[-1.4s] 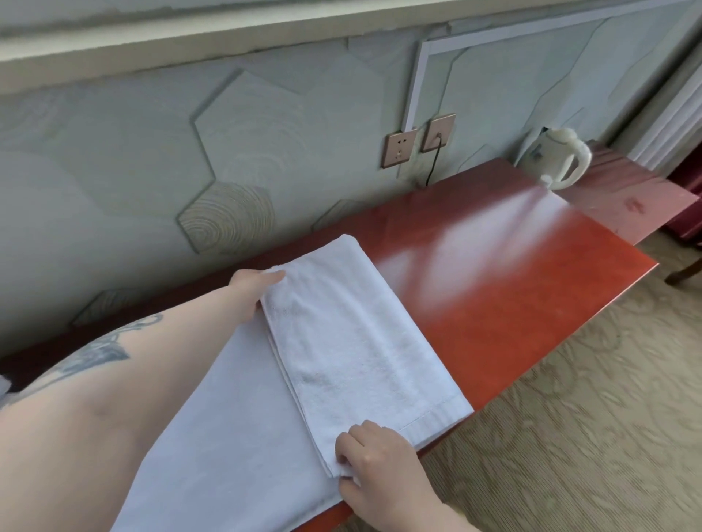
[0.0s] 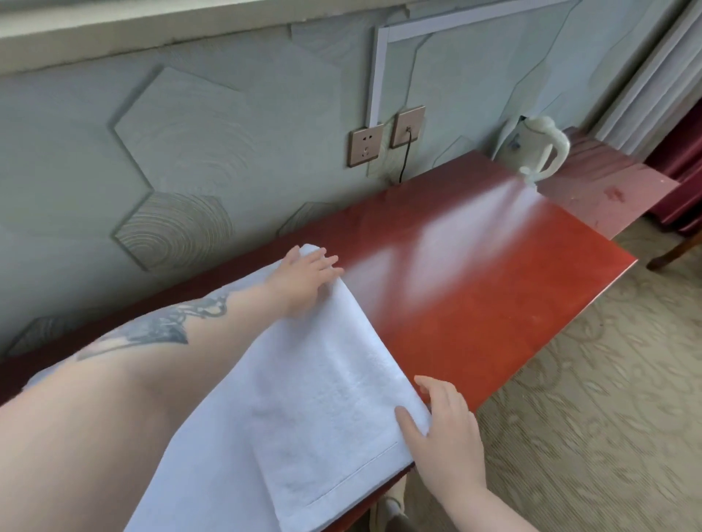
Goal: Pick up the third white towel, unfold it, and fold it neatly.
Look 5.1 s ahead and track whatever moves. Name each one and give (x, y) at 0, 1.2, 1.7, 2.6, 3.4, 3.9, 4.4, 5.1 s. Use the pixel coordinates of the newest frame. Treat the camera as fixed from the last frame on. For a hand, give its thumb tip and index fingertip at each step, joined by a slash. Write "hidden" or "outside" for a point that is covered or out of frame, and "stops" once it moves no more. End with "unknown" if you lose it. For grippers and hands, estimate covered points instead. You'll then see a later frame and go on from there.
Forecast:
white towel (third): (285, 406) (289, 392) (278, 375) (180, 436) (156, 459) (143, 460) (146, 458) (169, 441)
left hand: (312, 280)/(340, 262) (310, 255)/(330, 259) (277, 224)/(314, 216) (25, 374)/(86, 350) (34, 368)/(87, 343) (79, 418)/(32, 420) (87, 415)/(30, 394) (113, 365)/(85, 336)
right hand: (399, 407)/(408, 382) (406, 399)/(415, 390) (411, 374)/(424, 356) outside outside (177, 460)/(180, 402) (165, 432)/(165, 391) (149, 361)/(143, 322)

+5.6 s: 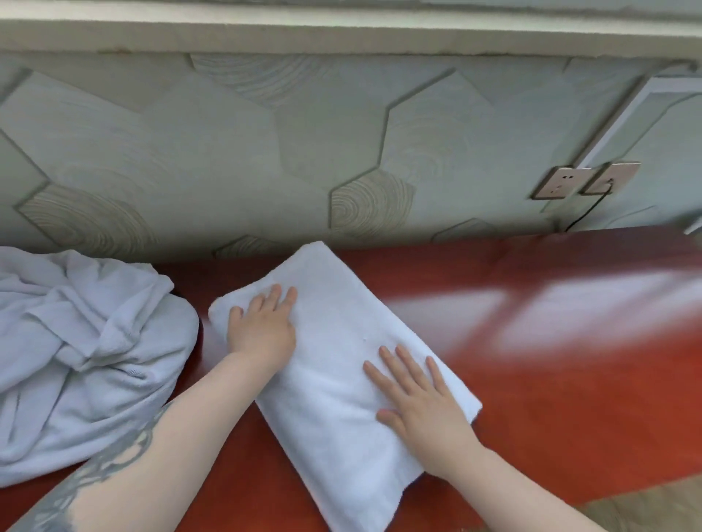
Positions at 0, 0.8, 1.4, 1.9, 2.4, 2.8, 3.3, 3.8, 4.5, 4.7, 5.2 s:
white towel (third): (335, 367) (377, 386) (368, 393) (383, 406) (388, 409) (385, 407) (373, 399) (378, 397) (383, 395) (376, 396) (368, 402)
left hand: (283, 313)/(291, 279) (376, 403)/(356, 360) (271, 425)/(266, 446) (272, 449)/(270, 465) (264, 491)/(260, 487) (319, 436)/(293, 391) (411, 454)/(405, 406) (302, 359)/(278, 324) (306, 380)/(285, 346) (309, 374)/(287, 341) (300, 381)/(281, 340)
right hand: (380, 414)/(371, 369) (406, 409)/(418, 369) (485, 394)/(490, 408) (511, 417)/(513, 418) (516, 444)/(533, 451) (468, 435)/(463, 410) (436, 374)/(428, 331) (431, 372)/(425, 334) (330, 402)/(316, 362) (452, 359)/(452, 321) (478, 396)/(493, 366)

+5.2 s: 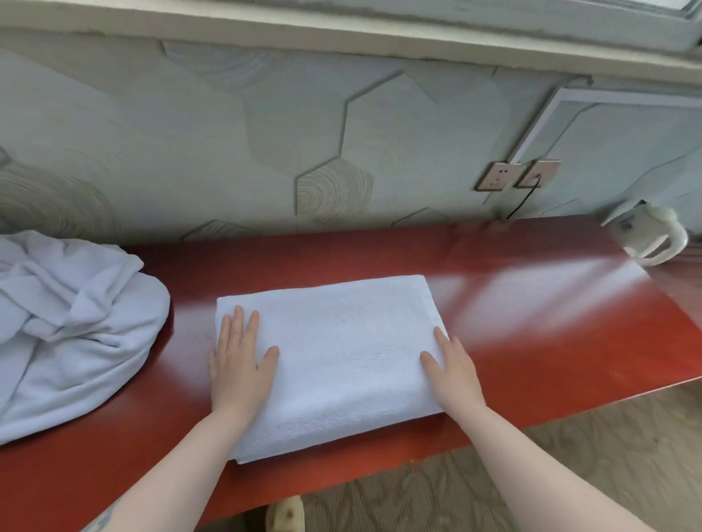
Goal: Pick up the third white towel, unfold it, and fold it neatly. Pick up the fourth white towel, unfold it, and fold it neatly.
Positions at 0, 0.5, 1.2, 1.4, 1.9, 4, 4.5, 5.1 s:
white towel (third): (332, 360) (337, 354) (341, 346) (340, 346) (338, 344) outside outside outside
left hand: (270, 344)/(252, 308) (250, 423)/(275, 439) (302, 376)/(296, 403) (301, 367)/(296, 394) (299, 357)/(291, 372) unknown
right hand: (426, 350)/(439, 326) (463, 373)/(440, 379) (430, 350)/(418, 363) (429, 340)/(399, 344) (411, 342)/(403, 350) unknown

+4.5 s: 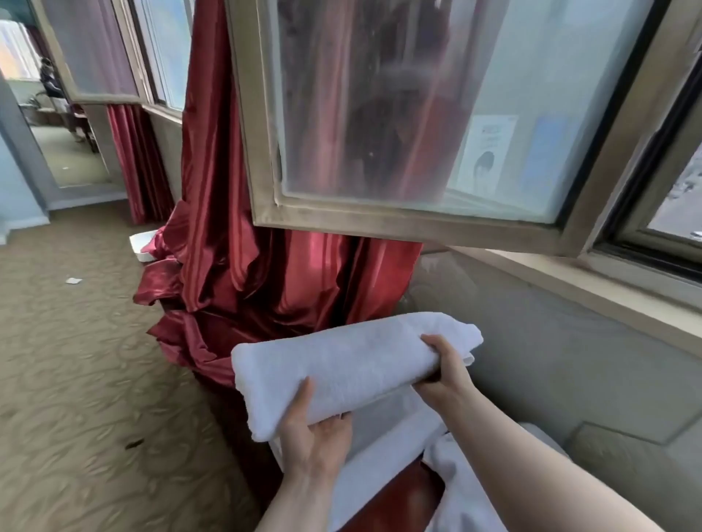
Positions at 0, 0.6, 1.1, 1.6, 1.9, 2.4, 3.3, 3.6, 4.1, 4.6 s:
white towel (third): (353, 367) (352, 399) (346, 406) (438, 385) stops
white towel (fourth): (466, 494) (466, 494) (466, 494) outside outside outside hidden hidden hidden hidden
left hand: (319, 377)/(314, 364) (353, 428)/(353, 422) (341, 432)/(368, 456) outside outside outside unknown
right hand: (417, 337)/(413, 340) (415, 368)/(420, 380) (417, 383)/(450, 364) outside outside outside unknown

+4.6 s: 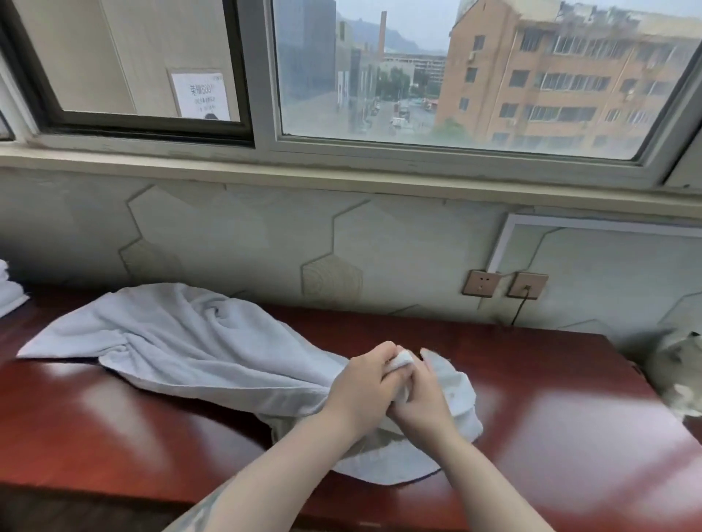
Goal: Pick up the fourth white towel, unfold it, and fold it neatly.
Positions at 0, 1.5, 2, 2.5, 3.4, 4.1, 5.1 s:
white towel (fourth): (263, 362) (241, 317) (239, 345) (218, 343) (204, 309) (224, 322) (203, 319)
left hand: (412, 365)/(398, 372) (250, 439)/(275, 404) (304, 411)/(311, 395) (189, 413)/(183, 339) (164, 291)/(166, 278) (161, 388)/(159, 350) (91, 302)/(82, 287)
right hand: (385, 396)/(377, 364) (311, 432)/(297, 410) (386, 415)/(373, 397) (252, 393)/(245, 367) (288, 321)/(295, 310) (253, 354)/(245, 362) (255, 343)/(256, 350)

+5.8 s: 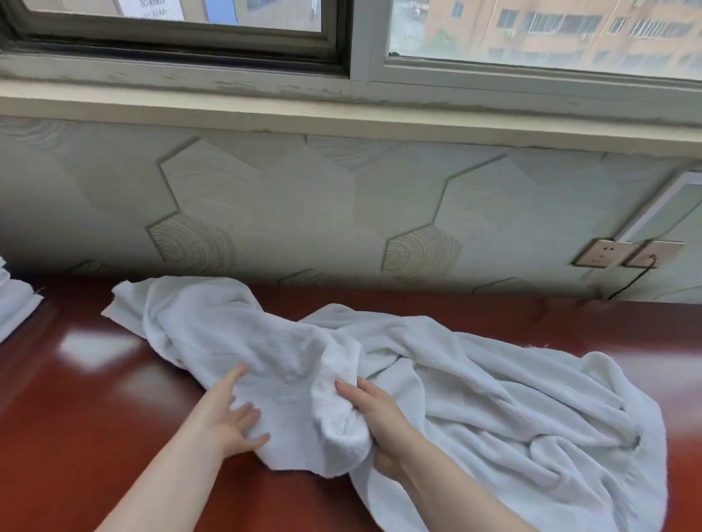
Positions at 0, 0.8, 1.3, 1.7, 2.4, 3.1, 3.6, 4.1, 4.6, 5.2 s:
white towel (fourth): (395, 389) (367, 401) (454, 404) (493, 404) (471, 417) (528, 420) (464, 413) (463, 411) (492, 406) (422, 408)
left hand: (256, 366)/(252, 390) (486, 448)/(471, 400) outside/(621, 477) (618, 433)/(621, 398) (596, 423)/(598, 418) (694, 416)/(622, 378) (665, 485)/(666, 423) (596, 505)/(596, 466) (486, 407)/(496, 421) (390, 331)/(412, 348)
right hand: (332, 386)/(319, 383) (514, 441)/(534, 413) (691, 448)/(680, 432) outside (611, 386)/(614, 405) (646, 436)/(609, 385) (586, 398)/(597, 382) (674, 383)/(670, 376) outside (413, 428)/(397, 409)

